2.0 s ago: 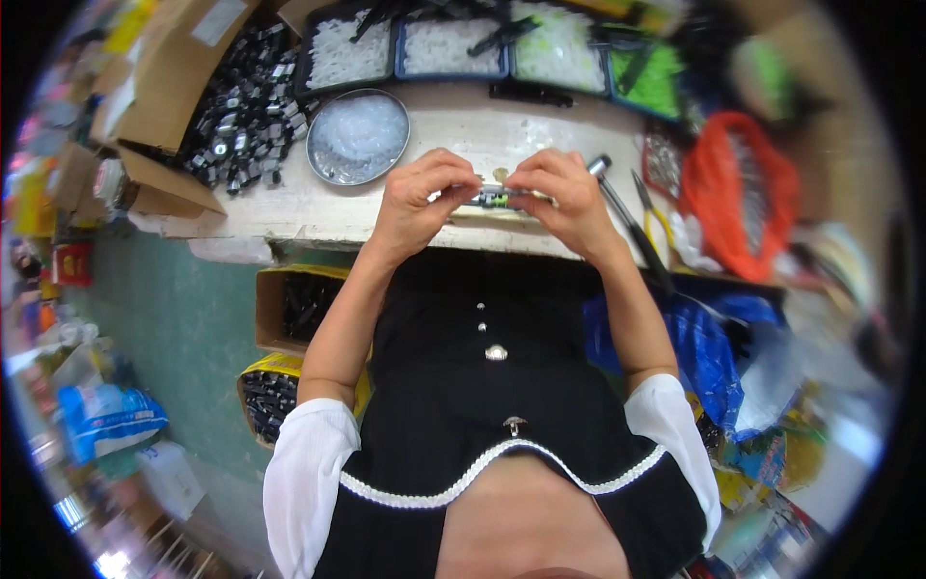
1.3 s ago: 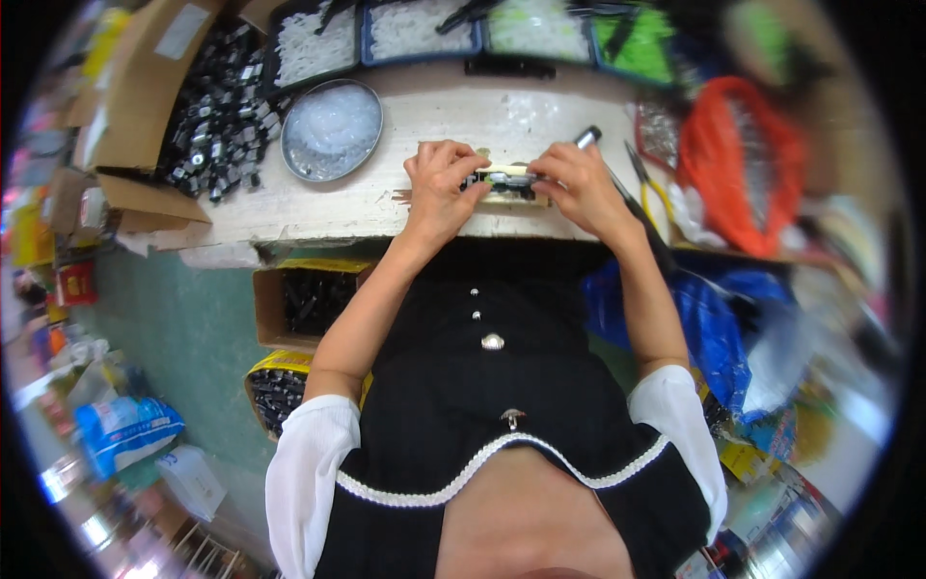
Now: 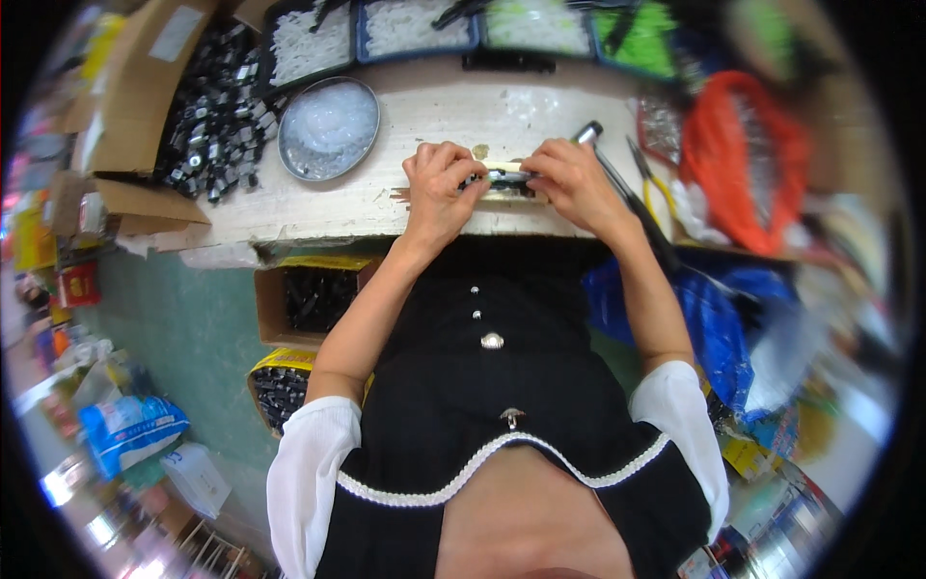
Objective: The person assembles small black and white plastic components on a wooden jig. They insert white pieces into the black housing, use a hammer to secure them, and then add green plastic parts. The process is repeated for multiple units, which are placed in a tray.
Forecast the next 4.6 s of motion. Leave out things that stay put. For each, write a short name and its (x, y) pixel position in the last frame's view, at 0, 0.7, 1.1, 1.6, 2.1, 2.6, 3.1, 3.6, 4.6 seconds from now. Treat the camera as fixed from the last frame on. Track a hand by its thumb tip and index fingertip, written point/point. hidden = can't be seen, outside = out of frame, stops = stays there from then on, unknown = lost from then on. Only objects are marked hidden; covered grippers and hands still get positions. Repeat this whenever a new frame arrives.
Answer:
black plastic cover: hidden hidden hidden hidden (668, 50) (610, 96) (505, 163) (495, 178) (495, 179)
left hand: (484, 185)/(483, 175) (483, 185)/(482, 175) (481, 184)/(482, 179) (480, 184)/(477, 184) (480, 188)/(477, 185) (494, 193)/(487, 165) (462, 187)/(468, 160) (453, 192)/(467, 169) (452, 192)/(467, 171)
right hand: (536, 184)/(528, 172) (532, 187)/(526, 173) (533, 186)/(525, 174) (544, 192)/(524, 186) (670, 64)/(683, 57) (599, 86)/(602, 87) (557, 153)/(548, 150) (577, 158)/(569, 156) (569, 174)/(566, 172)

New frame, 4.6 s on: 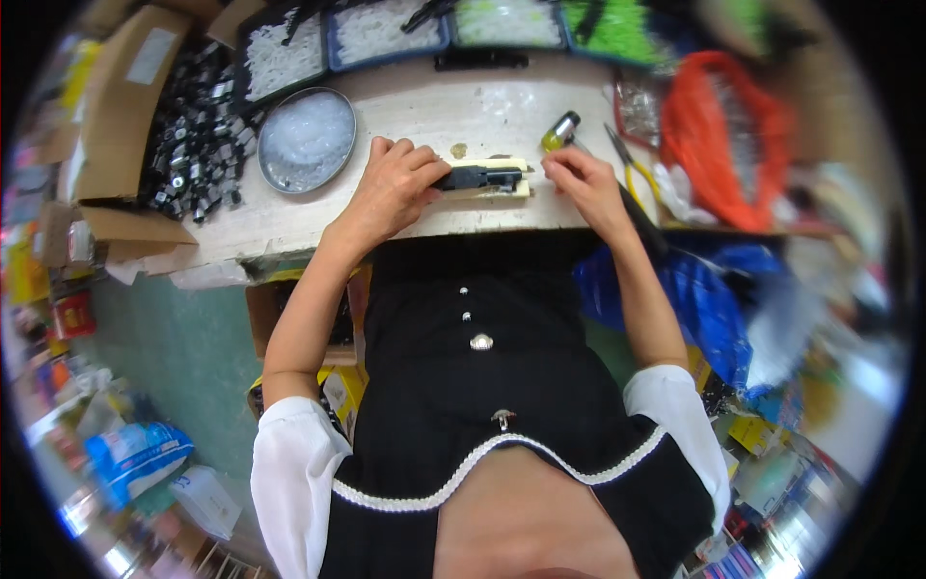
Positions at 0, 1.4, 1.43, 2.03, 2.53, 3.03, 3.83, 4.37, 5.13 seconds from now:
yellow-faced hammer: (615, 184) (578, 178) (569, 183) (547, 191) (546, 189) (499, 167) (488, 148) (600, 162) (601, 161)
black plastic housing: (485, 185) (485, 185) (485, 185) (485, 185) (485, 185) (485, 185) (485, 185) (481, 174) (478, 75)
black plastic cover: (475, 177) (475, 177) (475, 178) (478, 175) (471, 175) (457, 178) (452, 176) (480, 169) (478, 72)
left hand: (433, 194)/(446, 171) (419, 186)/(467, 179) (418, 186)/(466, 179) (429, 191)/(468, 178) (427, 175)/(458, 148) (430, 186)/(436, 123) (426, 204)/(395, 151) (455, 180)/(466, 153) (366, 109)/(361, 107)
right hand: (549, 166)/(546, 165) (570, 177)/(569, 164) (562, 182)/(560, 169) (535, 182)/(538, 166) (533, 177)/(539, 173) (493, 162)/(488, 156) (468, 153)/(464, 146) (578, 145)/(579, 133) (460, 1)/outside

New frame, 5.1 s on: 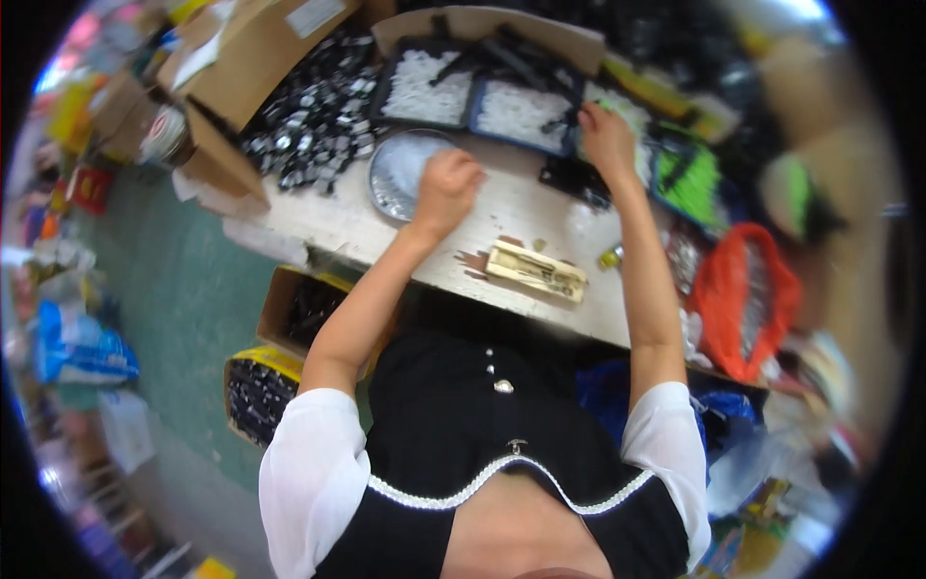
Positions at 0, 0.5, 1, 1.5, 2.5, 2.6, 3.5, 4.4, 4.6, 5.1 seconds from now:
black plastic housing: (567, 119) (590, 133) (530, 267) (529, 264) (538, 270) stops
small silver motor: hidden hidden (336, 198) (389, 216) (507, 258) stops
white plastic gear: hidden hidden hidden hidden hidden hidden (556, 205) (538, 236) (544, 244) (541, 247)
left hand: (478, 175)/(476, 170) (337, 183)/(322, 181) (324, 194)/(331, 186) (513, 252)/(511, 243) (522, 126)/(509, 117) (521, 118)/(508, 108) (553, 208)/(564, 199) (547, 260)/(553, 235) (536, 251)/(542, 236) (527, 244)/(527, 230)
right hand: (583, 116)/(584, 106) (582, 127)/(593, 126) (512, 282)/(510, 248) (534, 270)/(537, 255) (679, 266)/(679, 259) (678, 264)/(676, 258) (663, 248)/(660, 239) (547, 259)/(545, 251) (562, 247)/(562, 238) (548, 252)/(551, 252)

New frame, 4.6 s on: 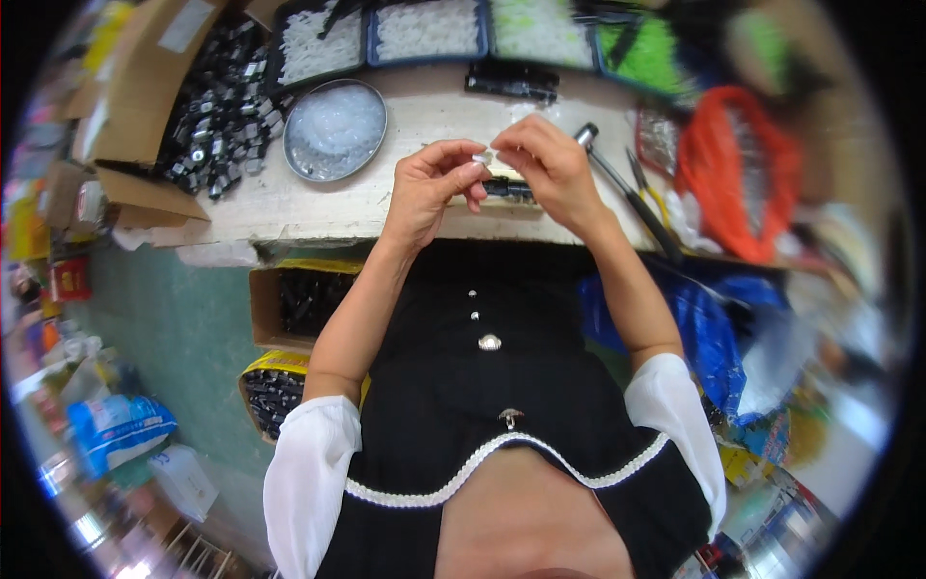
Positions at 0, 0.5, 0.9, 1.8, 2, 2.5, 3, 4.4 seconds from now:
white plastic gear: (483, 156) (484, 161) (470, 180) hidden hidden hidden hidden hidden
white plastic gear: hidden hidden hidden hidden hidden hidden (508, 139) (481, 161)
thin metal pin: hidden hidden hidden hidden hidden hidden (536, 137) (486, 160)
left hand: (477, 167)/(481, 149) (466, 163)/(464, 147) (457, 179)/(458, 163) (484, 160)/(474, 145) (507, 54)/(498, 47) (504, 18)/(503, 18) (497, 138)/(505, 129) (474, 170)/(477, 164)
right hand: (504, 154)/(500, 144) (494, 165)/(497, 163) (479, 179)/(479, 174) (545, 149)/(551, 144) (555, 158)/(560, 152) (566, 162)/(569, 154) (544, 131)/(539, 129) (495, 163)/(492, 156)

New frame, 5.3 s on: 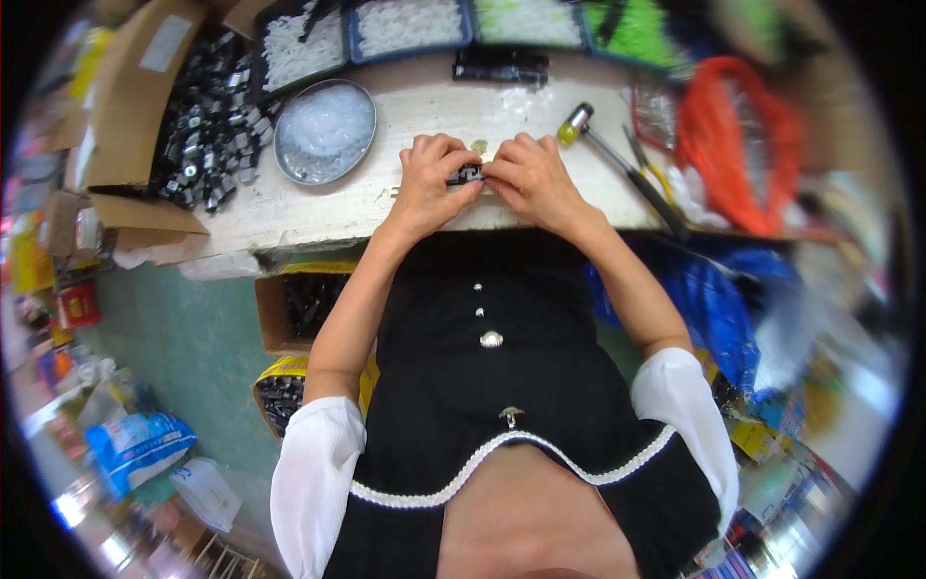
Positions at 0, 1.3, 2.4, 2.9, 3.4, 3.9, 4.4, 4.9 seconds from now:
green plastic gear: hidden hidden (499, 142) (486, 145) (486, 143) (488, 143) (487, 145) (501, 172)
thin metal pin: hidden hidden (531, 127) (499, 136) (500, 134) (497, 138) (495, 145) hidden
left hand: (473, 185)/(474, 163) (614, 45)/(614, 38) (489, 143)/(493, 131) (480, 146)/(481, 132) (476, 147)/(478, 135) (478, 149)/(480, 136) (478, 152)/(477, 141) (470, 175)/(468, 167)
right hand: (494, 185)/(489, 174) (646, 121)/(648, 115) (544, 123)/(535, 118) (511, 126)/(504, 126) (512, 124)/(508, 122) (503, 129)/(493, 131) (507, 149)/(506, 140) (510, 172)/(512, 165)

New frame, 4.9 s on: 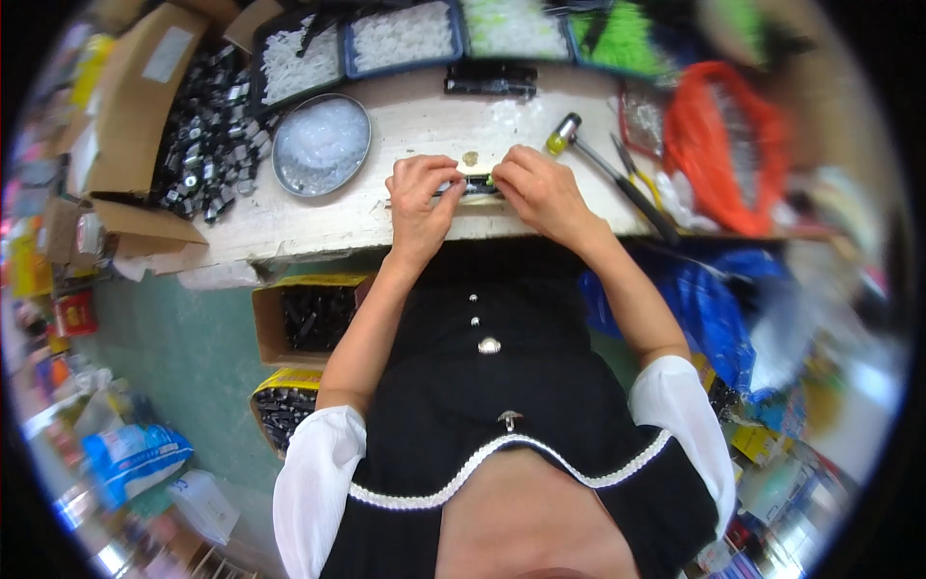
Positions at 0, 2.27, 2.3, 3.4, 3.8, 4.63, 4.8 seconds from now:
gray metal shaft: hidden hidden hidden hidden hidden (528, 134) (489, 152)
small white plastic piece: hidden hidden hidden (294, 168) (299, 164) (375, 148) (406, 151)
left hand: (461, 186)/(459, 178) (291, 86)/(286, 76) (275, 84)/(272, 76) (296, 174)/(292, 159) (299, 166)/(297, 158) (370, 153)/(371, 147) (400, 153)/(404, 148)
right hand: (499, 182)/(502, 176) (724, 143)/(727, 128) (723, 142)/(727, 128) (720, 138)/(715, 131) (740, 131)/(740, 126) (532, 141)/(532, 123) (488, 164)/(489, 142)

